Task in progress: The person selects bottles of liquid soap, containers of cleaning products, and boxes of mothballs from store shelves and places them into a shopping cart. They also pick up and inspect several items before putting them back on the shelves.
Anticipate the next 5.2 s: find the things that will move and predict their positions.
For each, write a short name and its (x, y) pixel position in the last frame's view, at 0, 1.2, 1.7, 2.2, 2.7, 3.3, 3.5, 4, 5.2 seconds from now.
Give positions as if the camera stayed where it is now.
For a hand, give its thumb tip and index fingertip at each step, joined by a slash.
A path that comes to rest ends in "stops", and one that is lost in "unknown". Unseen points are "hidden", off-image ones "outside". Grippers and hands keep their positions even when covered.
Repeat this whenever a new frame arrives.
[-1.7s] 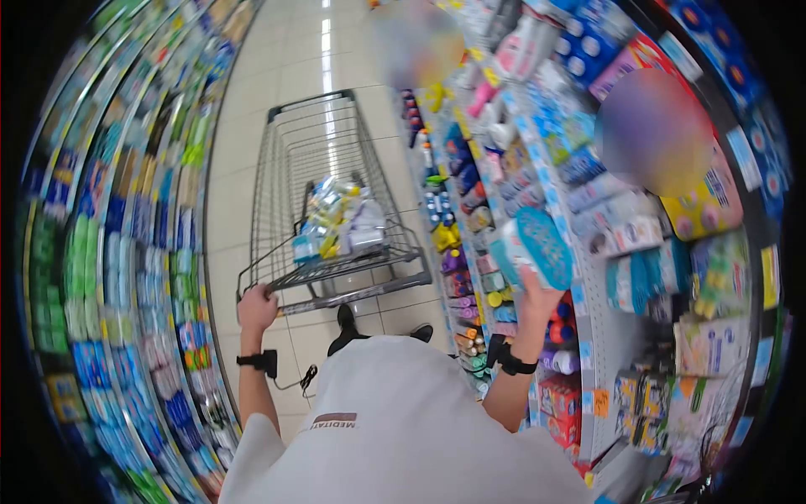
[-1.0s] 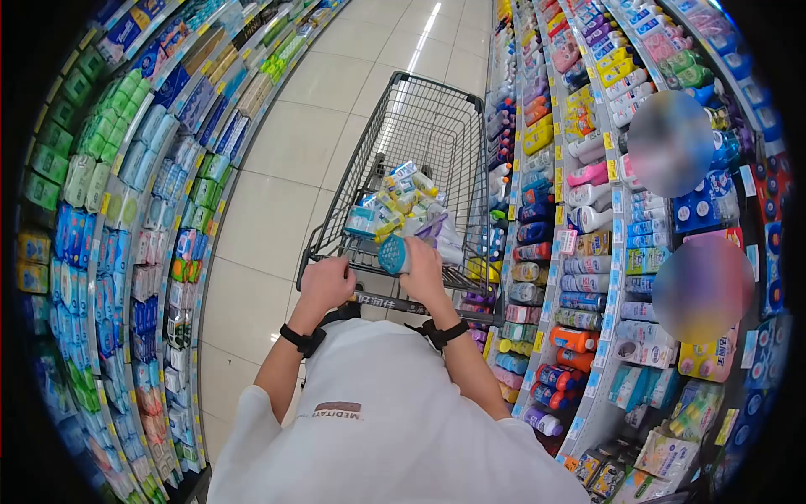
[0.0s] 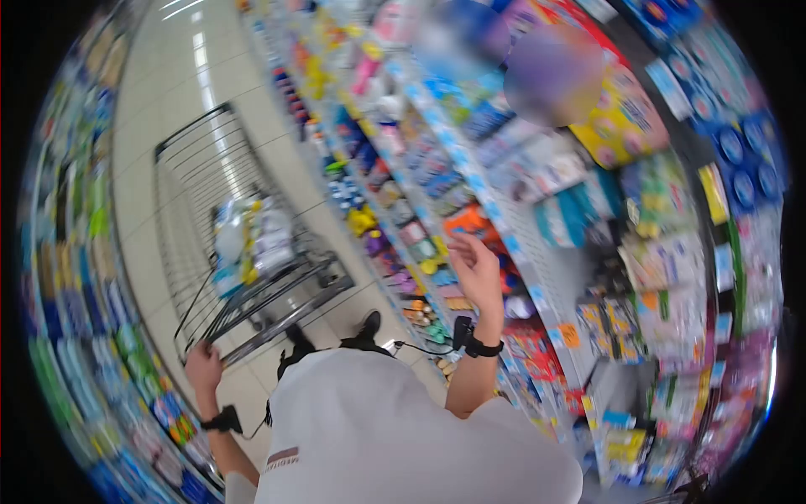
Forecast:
metal shopping cart: (237, 233) (250, 229) (241, 228) (212, 252) (201, 253) (231, 231) (233, 224) stops
white tub with teal lid: (562, 219) (556, 227) (436, 224) (258, 276) (235, 275) stops
white tub with teal lid: (601, 197) (601, 197) (601, 197) (601, 197) (601, 197) (601, 197) (601, 197) (598, 195) (527, 248)
right hand: (453, 254)/(455, 237) (548, 233)/(575, 233) (454, 246)/(461, 215) (249, 299)/(232, 269) (261, 295)/(245, 274) (450, 256)/(454, 237) (537, 245)/(549, 237) (588, 206)/(612, 213) (538, 265)/(541, 249)

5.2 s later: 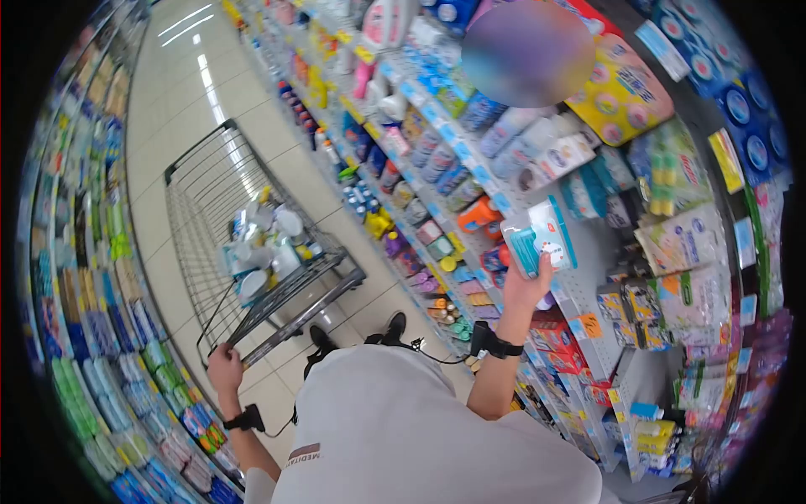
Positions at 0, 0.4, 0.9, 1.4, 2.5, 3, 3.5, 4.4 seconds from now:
metal shopping cart: (249, 239) (228, 254) (212, 261) (234, 253) (259, 237) (259, 242) (236, 253) (212, 262)
white tub with teal lid: (539, 238) (317, 251) (278, 284) (264, 280) stops
white tub with teal lid: (583, 194) (583, 194) (583, 194) (583, 194) (582, 192) (583, 230) (383, 217) (289, 255)
right hand: (548, 255)/(552, 238) (302, 286)/(294, 241) (267, 304)/(242, 289) (358, 264)/(351, 243) (581, 199)/(598, 202) (600, 245)/(598, 234) (372, 242)/(376, 208) (298, 277)/(283, 256)

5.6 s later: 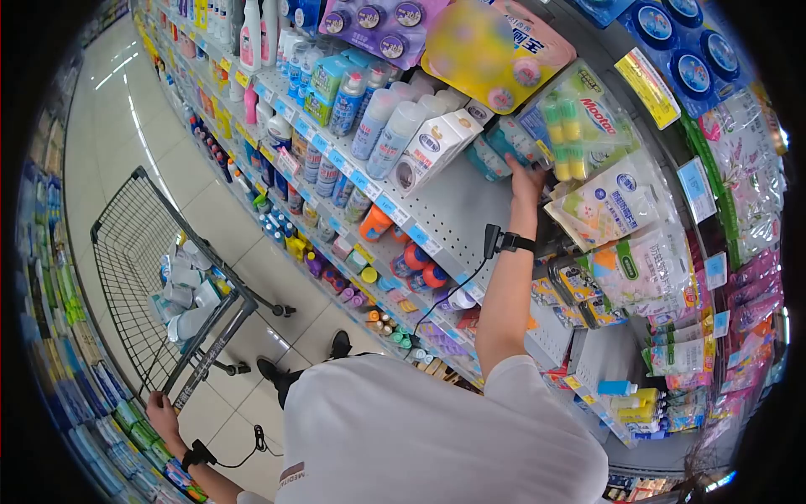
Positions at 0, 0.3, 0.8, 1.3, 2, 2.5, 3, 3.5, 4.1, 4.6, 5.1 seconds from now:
metal shopping cart: (170, 283) (170, 278) (170, 287) (168, 284) (135, 309) (135, 313) (157, 289) (170, 285) stops
white tub with teal lid: (514, 142) (518, 142) (511, 170) (322, 230) (200, 336) (190, 322) (191, 316) stops
white tub with teal lid: (487, 159) (487, 159) (487, 159) (487, 159) (487, 159) (487, 159) (487, 159) (497, 155) (491, 156) (494, 185) (486, 224)
right hand: (506, 154)/(536, 153) (507, 143)/(535, 143) (497, 176)/(531, 177) (296, 256)/(323, 223) (172, 362)/(147, 348) (170, 357)/(148, 335) (291, 266)/(291, 243) (499, 175)/(523, 169) (488, 160)/(509, 156) (494, 197)/(511, 196) (478, 245)/(501, 236)

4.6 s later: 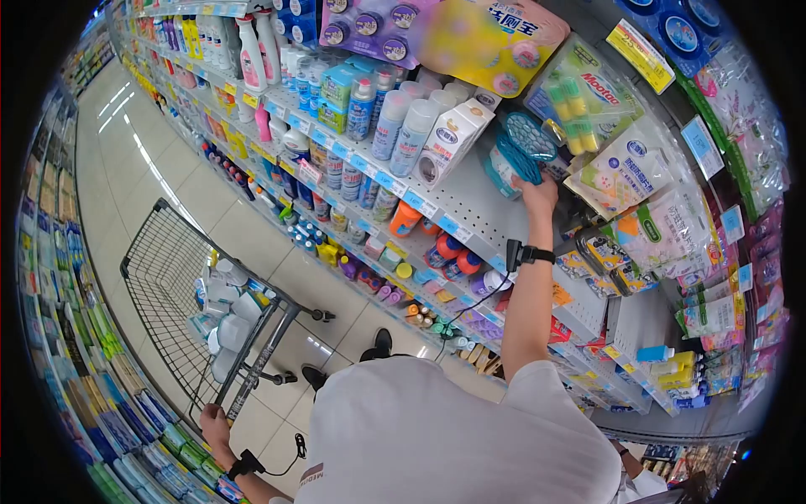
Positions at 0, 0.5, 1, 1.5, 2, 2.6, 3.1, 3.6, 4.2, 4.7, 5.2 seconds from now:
metal shopping cart: (208, 309) (204, 308) (179, 332) (161, 347) (189, 314) (199, 315) (196, 322) (187, 329) (163, 352) (154, 354) (188, 327)
white tub with teal lid: (513, 166) (510, 205) (286, 282) (264, 308) (256, 299) (256, 299) (256, 299) (256, 299) (256, 299) hidden hidden
white tub with teal lid: (529, 135) (529, 135) (529, 135) (529, 135) (529, 135) (525, 150) (524, 150) (492, 198) (219, 309) (218, 333) (229, 332)
right hand: (514, 178)/(531, 175) (506, 227)/(527, 215) (256, 326)/(255, 288) (240, 336)/(224, 323) (351, 263)/(351, 252) (523, 173)/(548, 156) (516, 160)/(539, 157) (498, 214)/(515, 195) (226, 330)/(206, 304) (228, 351)/(206, 331) (340, 347)/(345, 327)

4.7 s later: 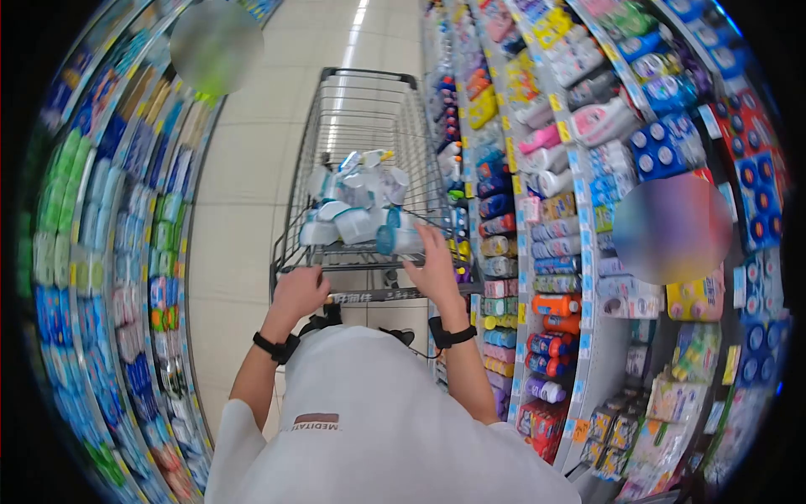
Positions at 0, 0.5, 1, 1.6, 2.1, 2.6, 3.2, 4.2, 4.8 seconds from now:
metal shopping cart: (363, 186) (371, 196) (381, 190) stops
yellow and gray dehumidifier box pack: (611, 426) (611, 426) (611, 426) (611, 430) (609, 427) (609, 424) (609, 425) (608, 430) (592, 433)
left hand: (326, 279)/(316, 282) (345, 278)/(328, 281) (397, 300)/(390, 282) (391, 287)/(383, 269) (576, 423)/(599, 407) (608, 426)/(631, 408) (617, 432)/(634, 416) (604, 447)/(627, 428) (589, 443)/(605, 448)
right hand: (409, 260)/(418, 230) (491, 348)/(505, 339) (533, 431)/(541, 430) (606, 437)/(617, 451) (599, 438)/(613, 449) (602, 442)/(613, 451) (603, 442)/(614, 449) (599, 443)/(612, 450) (590, 448)/(609, 454)

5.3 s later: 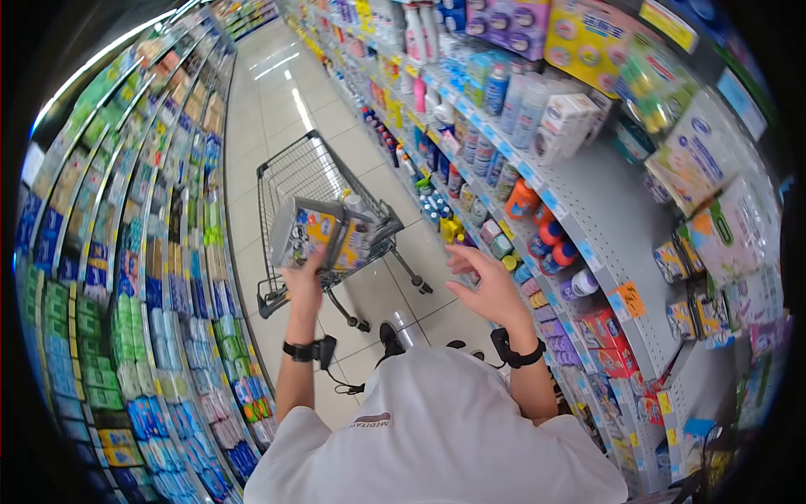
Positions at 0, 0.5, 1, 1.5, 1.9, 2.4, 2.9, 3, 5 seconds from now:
metal shopping cart: (317, 208) (317, 208) (317, 208) (328, 228) (333, 226) (335, 228) (332, 224) (330, 222) (319, 213)
yellow and gray dehumidifier box pack: (325, 237) (324, 228) (318, 252) hidden hidden hidden hidden hidden (329, 254)
yellow and gray dehumidifier box pack: (696, 315) (696, 315) (696, 315) (696, 315) (698, 315) (693, 315) (682, 349) (678, 355) (304, 250)
left hand: (322, 249)/(305, 231) (316, 242)/(308, 221) (306, 265)/(303, 249) (326, 253)/(320, 255) (324, 251)/(317, 252) (324, 252)/(317, 252) (326, 252)/(319, 255) (325, 252)/(319, 254) (290, 245)/(292, 248)
right hand: (452, 286)/(452, 246) (438, 284)/(439, 260) (517, 303)/(525, 286) (651, 331)/(665, 323) (696, 321)/(724, 337) (694, 314)/(707, 323) (687, 344)/(694, 353) (684, 354)/(691, 362) (424, 256)/(424, 252)

